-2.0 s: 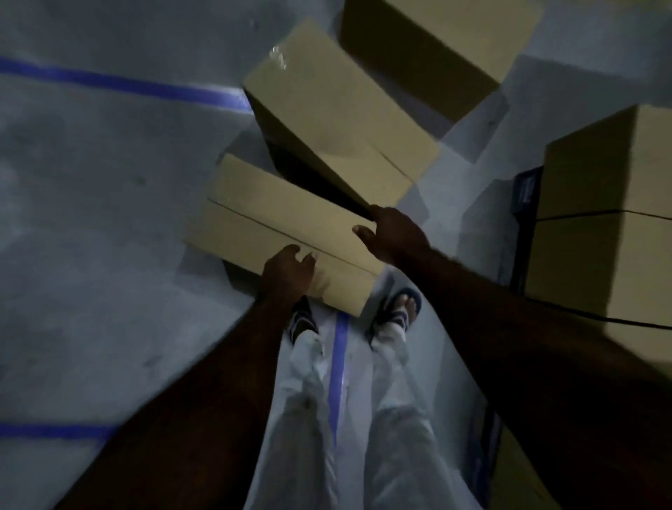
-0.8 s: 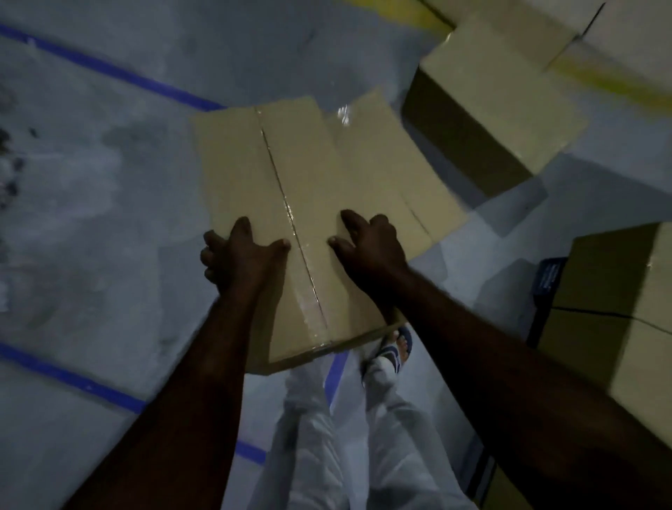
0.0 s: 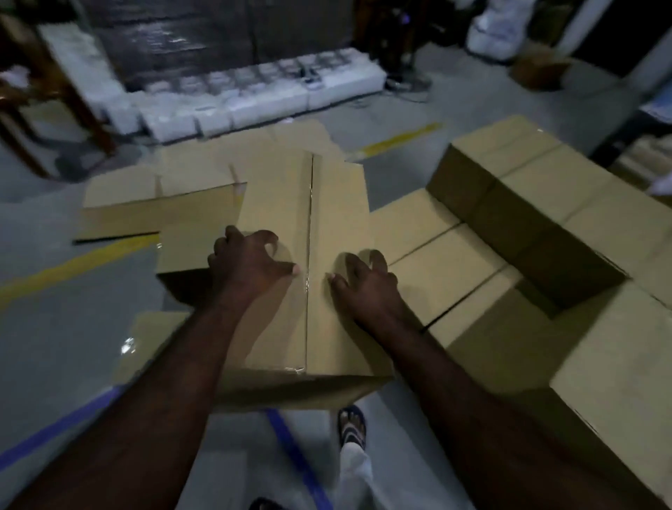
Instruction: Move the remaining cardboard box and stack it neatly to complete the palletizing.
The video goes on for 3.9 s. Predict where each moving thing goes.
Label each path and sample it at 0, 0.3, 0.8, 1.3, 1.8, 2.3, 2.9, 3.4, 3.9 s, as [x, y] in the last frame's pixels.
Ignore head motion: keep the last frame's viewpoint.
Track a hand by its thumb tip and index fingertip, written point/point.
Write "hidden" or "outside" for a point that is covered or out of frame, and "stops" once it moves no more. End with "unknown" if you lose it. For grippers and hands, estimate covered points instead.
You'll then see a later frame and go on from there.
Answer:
brown cardboard box: [307, 276] [426, 273] [522, 291] [535, 291] [545, 292] [550, 294] [549, 292] [551, 293] [533, 307]
left hand: [301, 268]/[273, 243] [417, 268]/[403, 240] [508, 280]/[503, 261] [514, 285]/[515, 264] [522, 284]/[516, 260] [524, 304]/[529, 277] [501, 338]/[523, 317] [503, 341]/[532, 317] [450, 337]/[455, 310]
right hand: [331, 274]/[349, 253] [450, 282]/[466, 269] [540, 303]/[556, 301] [537, 312]/[556, 311] [501, 310]/[526, 311] [487, 335]/[520, 322] [512, 376]/[557, 364] [523, 382]/[561, 363] [523, 362]/[564, 359]

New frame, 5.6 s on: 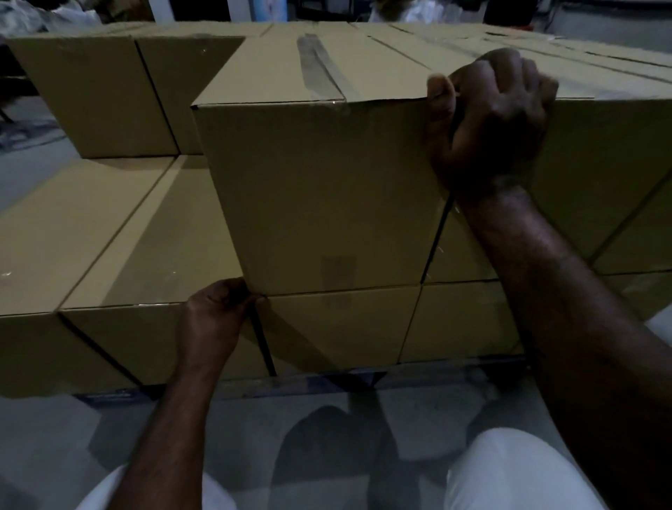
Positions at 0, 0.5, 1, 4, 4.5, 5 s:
brown cardboard box: hidden hidden [325, 168] hidden [353, 135] [353, 135]

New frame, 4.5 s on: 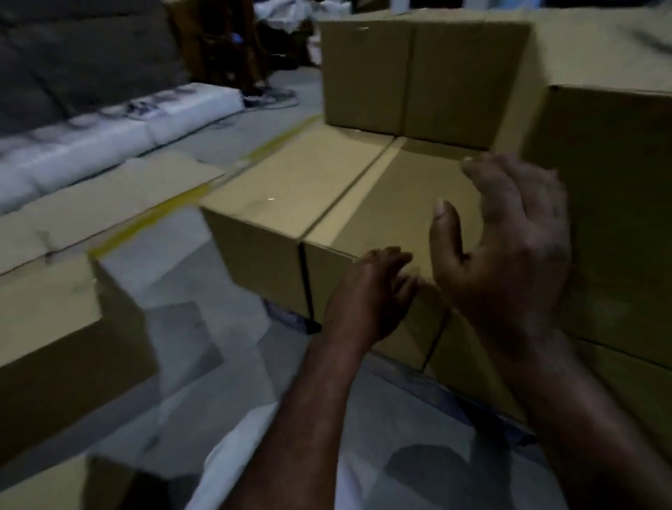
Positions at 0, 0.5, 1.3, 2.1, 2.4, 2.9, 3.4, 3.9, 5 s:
brown cardboard box: [63, 487] [63, 487] outside outside outside [394, 2] [426, 33] [434, 31] [437, 40]
left hand: [418, 278]/[413, 255] outside outside outside outside outside/[345, 7] [417, 33]/[375, 29] [413, 27]/[378, 17] [413, 19]/[393, 35]
right hand: [449, 199]/[471, 165] outside/[19, 301] outside outside outside [411, 0]/[472, 5] [456, 33]/[493, 34] [491, 21]/[539, 41] [492, 21]/[552, 39]

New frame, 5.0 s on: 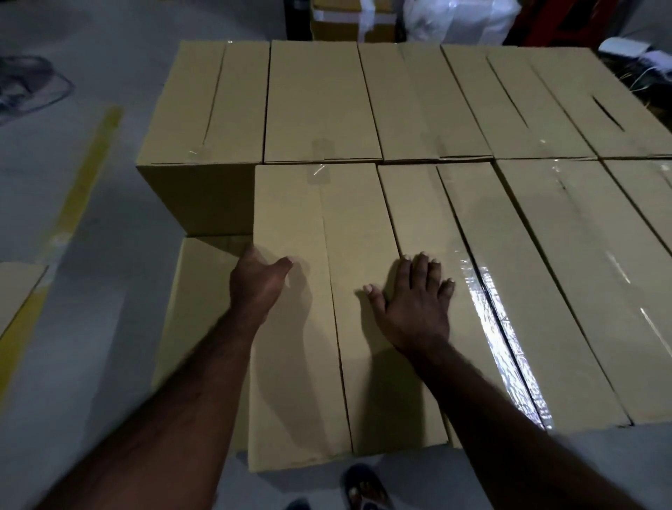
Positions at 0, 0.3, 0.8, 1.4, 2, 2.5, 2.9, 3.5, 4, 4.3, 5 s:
brown cardboard box: [334, 305] [337, 303] [337, 305] [338, 306] [338, 301] [331, 280] stops
left hand: [293, 256]/[272, 253] [295, 258]/[277, 249] [298, 262]/[249, 239] [302, 281]/[256, 256] [307, 289]/[263, 257] [390, 394]/[371, 340] [238, 502]/[209, 443] outside outside outside outside
right hand: [372, 285]/[409, 259] [371, 282]/[411, 256] [368, 286]/[410, 257] [373, 306]/[406, 270] [380, 300]/[409, 269] [393, 344]/[417, 306] [263, 454]/[286, 386] outside outside outside outside

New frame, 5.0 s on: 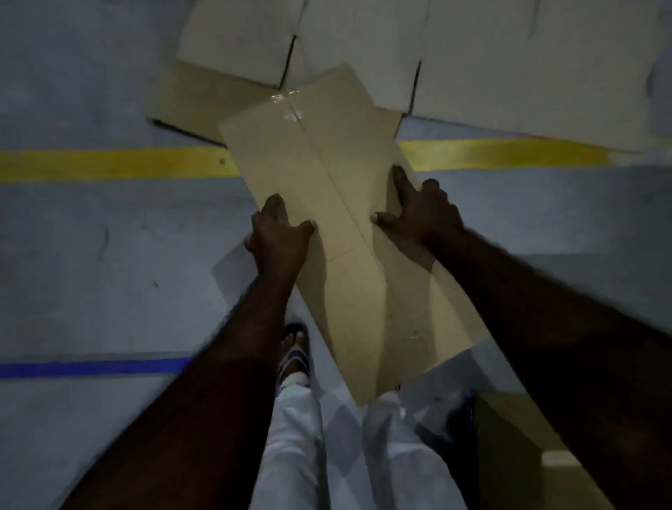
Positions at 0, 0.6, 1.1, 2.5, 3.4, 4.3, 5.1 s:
brown cardboard box: [352, 226] outside hidden outside outside outside outside

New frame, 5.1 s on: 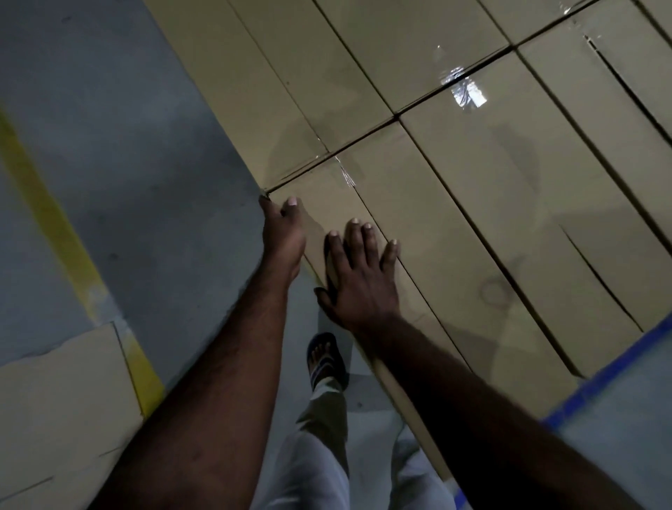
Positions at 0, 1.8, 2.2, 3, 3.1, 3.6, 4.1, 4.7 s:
brown cardboard box: [420, 294] [472, 416] [467, 420] [475, 400] [475, 402] [478, 408] [477, 414] [474, 415]
left hand: [290, 199]/[262, 197] [416, 406]/[381, 387] [412, 405]/[381, 395] [411, 400]/[388, 396] [410, 401]/[388, 396] [414, 406]/[389, 395] [417, 410]/[390, 396] [416, 410]/[384, 386]
right hand: [318, 288]/[337, 231] [447, 486]/[450, 451] [437, 502]/[447, 460] [426, 459]/[449, 437] [429, 460]/[446, 441] [435, 465]/[445, 452] [434, 466]/[443, 455] [435, 472]/[438, 464]

